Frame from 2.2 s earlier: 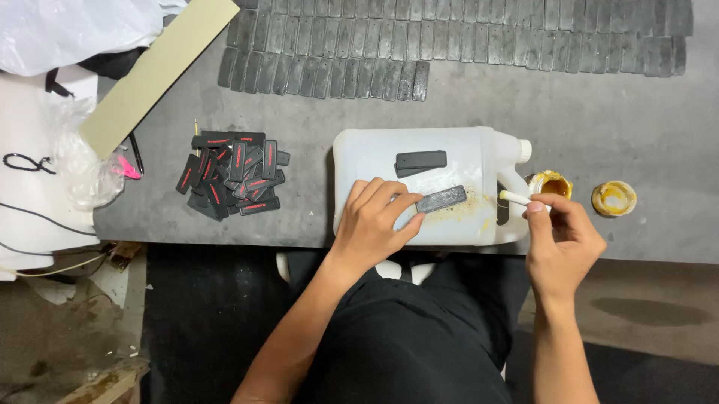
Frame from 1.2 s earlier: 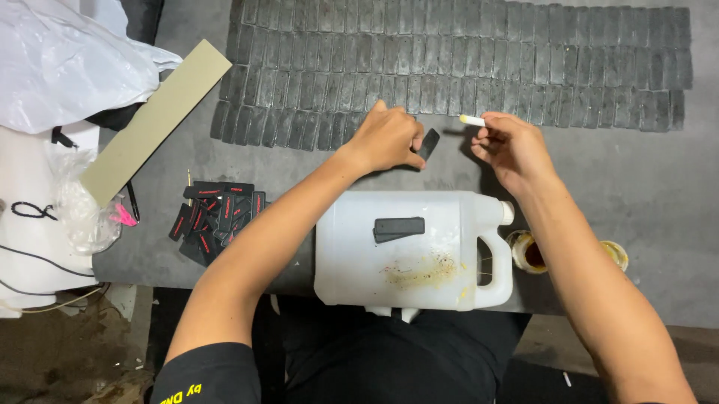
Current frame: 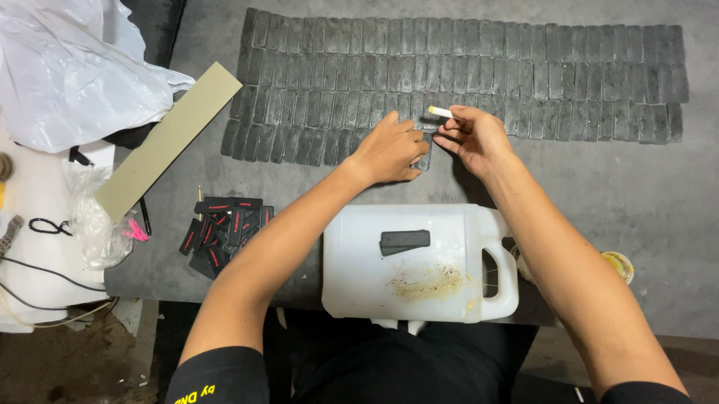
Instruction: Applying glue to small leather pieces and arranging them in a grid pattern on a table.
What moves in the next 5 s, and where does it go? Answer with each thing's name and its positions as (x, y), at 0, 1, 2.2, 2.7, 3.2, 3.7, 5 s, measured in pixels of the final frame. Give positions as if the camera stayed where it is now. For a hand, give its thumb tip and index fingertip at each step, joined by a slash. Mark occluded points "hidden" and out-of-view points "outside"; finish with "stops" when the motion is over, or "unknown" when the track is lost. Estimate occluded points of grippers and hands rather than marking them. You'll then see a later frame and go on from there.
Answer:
white glue applicator stick: (443, 112) (442, 114) (561, 281) (579, 298) (553, 267) (574, 285) (458, 298)
black leather strip: (406, 238) (406, 238) (403, 244) (402, 247) (425, 288) (426, 286) (431, 295)
black leather strip: (401, 248) (401, 248) (401, 248) (401, 248) (408, 259) stops
left hand: (417, 170)/(416, 157) (420, 164)/(420, 150) (393, 247)/(393, 246) (397, 259)/(393, 246) (417, 302)/(410, 259) (406, 296)/(389, 244) (410, 295)/(379, 249)
right hand: (455, 109)/(450, 108) (454, 110)/(451, 111) (574, 291)/(575, 282) (591, 306)/(592, 297) (549, 266)/(557, 263) (584, 287)/(582, 285) (466, 300)/(462, 299)

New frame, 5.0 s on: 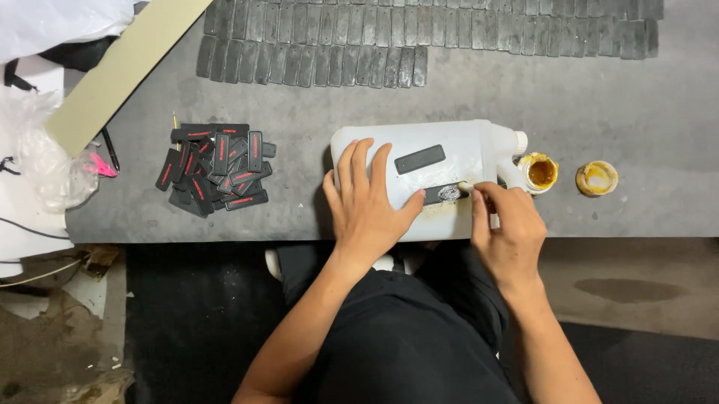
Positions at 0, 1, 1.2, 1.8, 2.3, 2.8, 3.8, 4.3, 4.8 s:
white glue applicator stick: (473, 189) (435, 197) (421, 200) (433, 206) (482, 189) (476, 191) (458, 196) (441, 189) (444, 204)
left hand: (421, 196)/(388, 150) (393, 188)/(380, 149) stops
right hand: (481, 190)/(476, 188) (447, 197)/(439, 196) (434, 202)/(426, 201) (445, 211)/(438, 211) (494, 187)/(488, 185) (487, 189)/(482, 188) (465, 197)/(463, 196) (452, 191)/(446, 191) (453, 210)/(448, 207)

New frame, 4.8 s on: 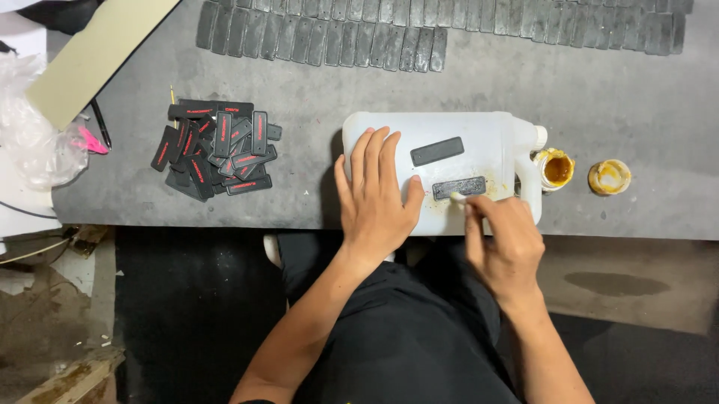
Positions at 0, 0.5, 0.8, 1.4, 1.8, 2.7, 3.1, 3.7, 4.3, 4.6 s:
white glue applicator stick: (462, 199) (536, 189) (550, 193) (559, 169) (578, 118) (491, 43) (480, 34) (472, 43) (472, 44) (468, 40)
black leather strip: (458, 187) (461, 188) (464, 191) (473, 192) (479, 88) (466, 59) (456, 58) (452, 57) stops
left hand: (413, 181)/(397, 137) (439, 194)/(432, 181) (442, 195)/(440, 188) (450, 191)/(456, 187) (470, 65)/(474, 65) outside (310, 84)/(324, 70) (313, 107)/(326, 95) (308, 110)/(320, 99) (307, 112)/(319, 100)
right hand: (470, 206)/(465, 203) (558, 193)/(553, 190) (570, 197)/(567, 194) (579, 171)/(576, 168) (598, 118)/(596, 116) (505, 37)/(497, 39) (496, 25)/(488, 28) (489, 32)/(480, 37) (488, 37)/(478, 41) (484, 32)/(474, 36)

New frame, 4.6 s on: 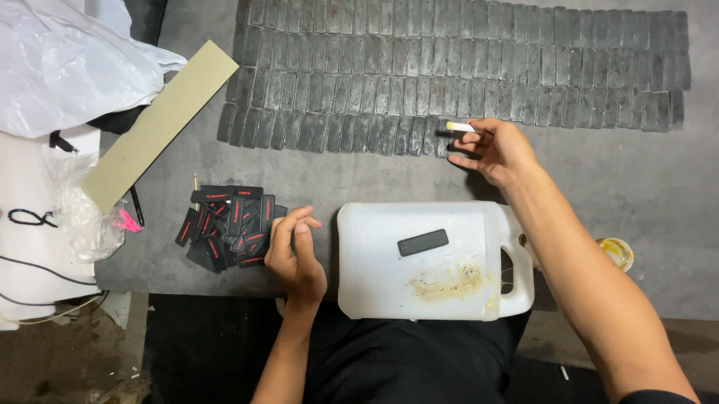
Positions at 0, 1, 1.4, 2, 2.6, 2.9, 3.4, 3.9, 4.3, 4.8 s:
white glue applicator stick: (461, 127) (457, 124) (456, 123) (458, 111) (572, 233) (587, 269) (561, 251) (572, 286) (461, 289) (450, 290)
black leather strip: (422, 241) (422, 241) (422, 241) (422, 241) (434, 257) (450, 276) stops
left hand: (300, 223)/(311, 209) (301, 234)/(314, 221) (300, 241)/(311, 228) (298, 246)/(309, 232) (425, 270)/(420, 262) (446, 295)/(443, 278) (416, 277)/(426, 264) (412, 280)/(421, 271) (410, 278)/(421, 272) (404, 279)/(414, 270)
right hand: (475, 121)/(467, 123) (472, 119)/(465, 122) (470, 117)/(464, 119) (473, 105)/(465, 107) (593, 235)/(589, 233) (600, 274)/(600, 268) (563, 249)/(570, 248) (588, 288)/(579, 285) (467, 291)/(464, 285) (461, 291)/(456, 290)

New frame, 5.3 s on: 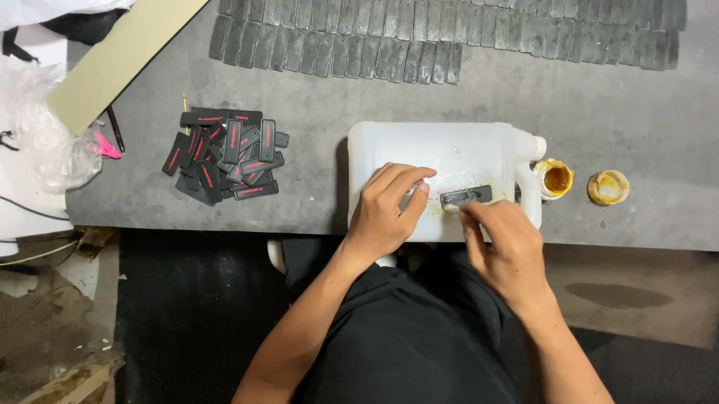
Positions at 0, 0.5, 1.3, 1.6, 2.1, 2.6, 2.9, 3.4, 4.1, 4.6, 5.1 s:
white glue applicator stick: (455, 209) (498, 197) (498, 197) (489, 204) (487, 199) (454, 207) (455, 196) (499, 197) (491, 216) (545, 205) (573, 97)
black leather strip: (465, 198) (465, 198) (465, 198) (465, 198) (465, 198) (465, 198) (465, 198) (465, 198) (463, 195) (471, 192) (498, 80)
left hand: (426, 183)/(435, 173) (427, 183)/(436, 176) (427, 184)/(437, 175) (431, 188)/(439, 178) (430, 187)/(437, 177) (426, 185)/(436, 176) (425, 186)/(435, 176) (430, 188)/(440, 179) (445, 205)/(448, 189) (455, 198)/(464, 187) (501, 60)/(518, 55)
right hand: (468, 212)/(460, 209) (512, 199)/(508, 198) (511, 202)/(505, 201) (501, 210)/(495, 209) (499, 204)/(495, 204) (463, 211)/(458, 209) (470, 202)/(462, 199) (513, 200)/(507, 199) (501, 217)/(499, 216) (564, 206)/(560, 203) (594, 95)/(588, 91)

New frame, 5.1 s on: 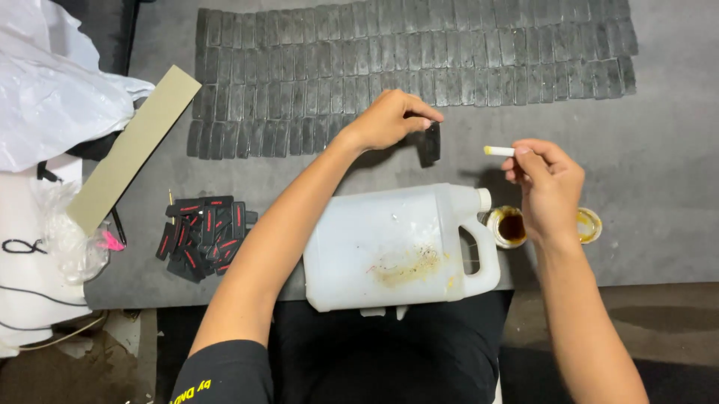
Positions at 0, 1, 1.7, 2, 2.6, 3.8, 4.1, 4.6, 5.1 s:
white glue applicator stick: (502, 151) (442, 103) (437, 112) (434, 110) (426, 109) (431, 221) (438, 225) (441, 230) (446, 234)
black leather strip: (433, 141) (418, 131) (417, 129) (414, 128) (411, 126) (388, 138) stops
black leather strip with red lettering: (165, 241) (165, 241) (165, 241) (165, 241) (165, 241) (172, 230) (174, 228) (189, 227) (184, 224)
left hand: (428, 125)/(442, 119) (341, 122)/(356, 114) (281, 219)/(292, 211) (298, 231)/(311, 225) (267, 243)/(282, 235) (167, 230)/(171, 212) (180, 234)/(169, 217) (199, 238)/(184, 217) (191, 232)/(182, 222)
right hand: (520, 148)/(515, 144) (453, 99)/(448, 100) (448, 107)/(447, 108) (446, 108)/(446, 109) (437, 105)/(437, 105) (452, 218)/(444, 215) (459, 225)/(452, 221) (462, 230)/(456, 224) (465, 234)/(459, 228)

